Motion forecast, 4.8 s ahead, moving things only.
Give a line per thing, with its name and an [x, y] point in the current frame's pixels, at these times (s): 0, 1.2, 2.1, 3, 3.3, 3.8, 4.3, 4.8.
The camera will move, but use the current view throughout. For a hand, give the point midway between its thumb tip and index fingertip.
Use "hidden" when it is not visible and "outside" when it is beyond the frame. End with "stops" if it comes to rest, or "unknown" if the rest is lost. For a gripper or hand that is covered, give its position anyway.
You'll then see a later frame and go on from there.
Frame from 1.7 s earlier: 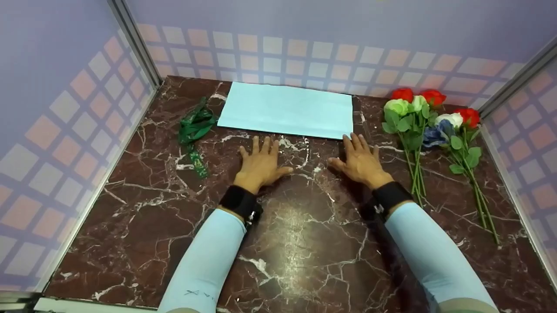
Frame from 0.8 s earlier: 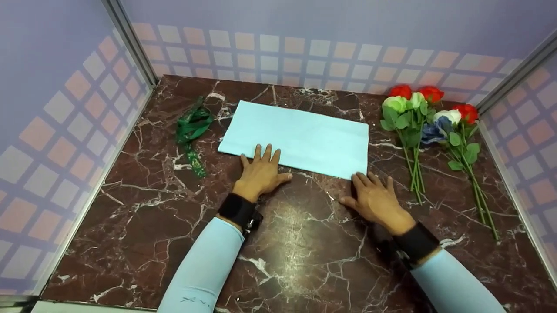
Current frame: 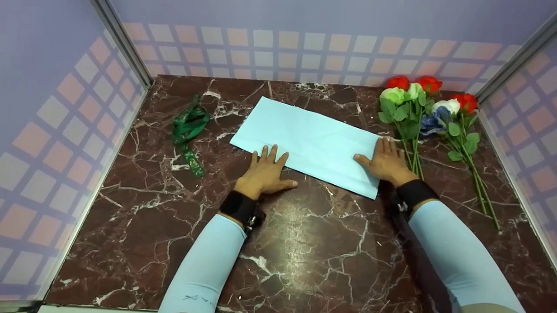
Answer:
pink and blue wrapping paper: [309, 146] [296, 151] [305, 168] stops
right hand: [365, 141] [309, 205] [347, 173] [349, 176] [349, 173] [350, 176] [399, 152] [413, 159]

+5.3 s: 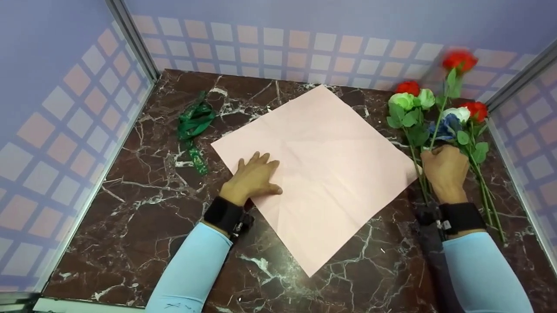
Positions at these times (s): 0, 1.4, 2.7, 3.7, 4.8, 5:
red rose: [440, 116] [302, 117] [303, 124] stops
left hand: [277, 171] [302, 140] [297, 149] [292, 152] [293, 168] [293, 168]
right hand: [424, 155] [319, 165] [324, 171] [361, 160] [420, 170] [419, 162]

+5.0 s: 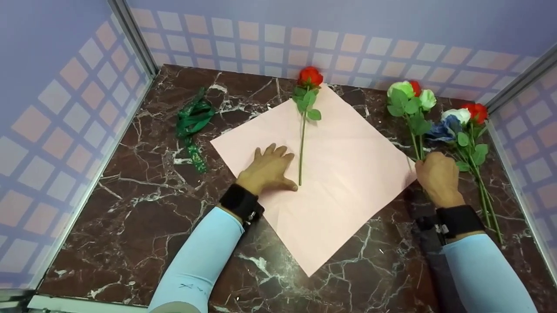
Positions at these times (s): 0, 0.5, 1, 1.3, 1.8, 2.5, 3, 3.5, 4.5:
pale green rose: [412, 133] [358, 113] [327, 123] stops
red rose: [420, 133] [420, 133] [420, 133] [420, 133] [420, 133] [420, 133] [420, 133] [420, 134] [433, 129]
right hand: [419, 163] [356, 138] [325, 145] [324, 148] [322, 144] [353, 144] [416, 153] [423, 164] [430, 156]

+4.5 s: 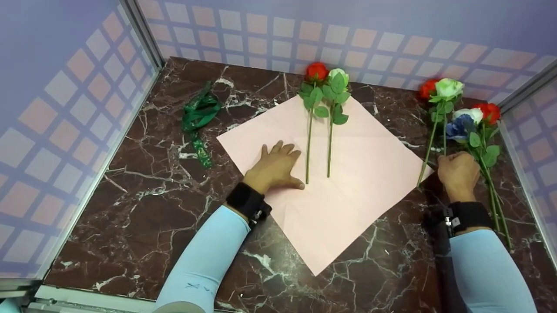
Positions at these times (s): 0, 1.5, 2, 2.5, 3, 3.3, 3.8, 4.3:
red rose: [444, 129] [354, 121] stops
pale green rose: [433, 130] [422, 133] stops
right hand: [439, 156] [350, 148] [347, 149] [348, 146] [364, 148] [378, 151] [401, 156] [422, 159]

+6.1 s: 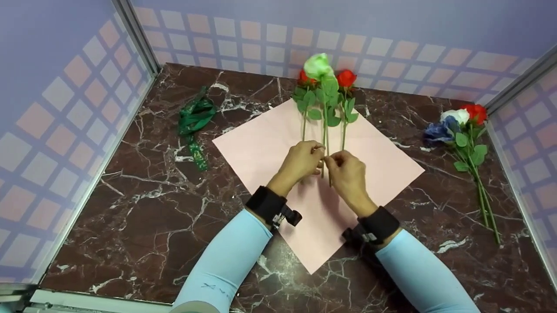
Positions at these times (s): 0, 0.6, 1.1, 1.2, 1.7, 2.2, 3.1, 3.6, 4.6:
pale green rose: [326, 117] [310, 114] [306, 116] [306, 117] [307, 110] [303, 117] [300, 121] stops
left hand: [320, 145] [309, 136] [299, 138] [299, 138] [298, 135] [297, 137] [295, 140] [295, 140] [292, 168]
right hand: [329, 155] [318, 156] [325, 162] [325, 162] [326, 163] [326, 165] [326, 164] [339, 160] [430, 169]

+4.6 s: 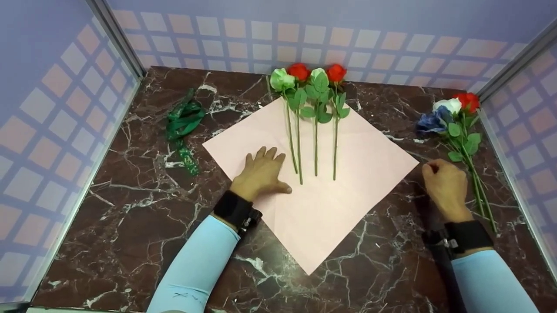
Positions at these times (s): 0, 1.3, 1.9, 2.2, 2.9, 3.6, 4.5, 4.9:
red rose: [467, 153] [459, 152] [452, 148] [458, 149] [449, 143] [343, 106] [305, 114] [300, 117]
white rose: [469, 158] [453, 155] [444, 153] [440, 155] stops
blue rose: [436, 127] [425, 126] [413, 125] stops
right hand: [424, 161] [456, 179] [444, 169] [446, 168] [440, 167] [340, 141] [308, 144] [305, 146]

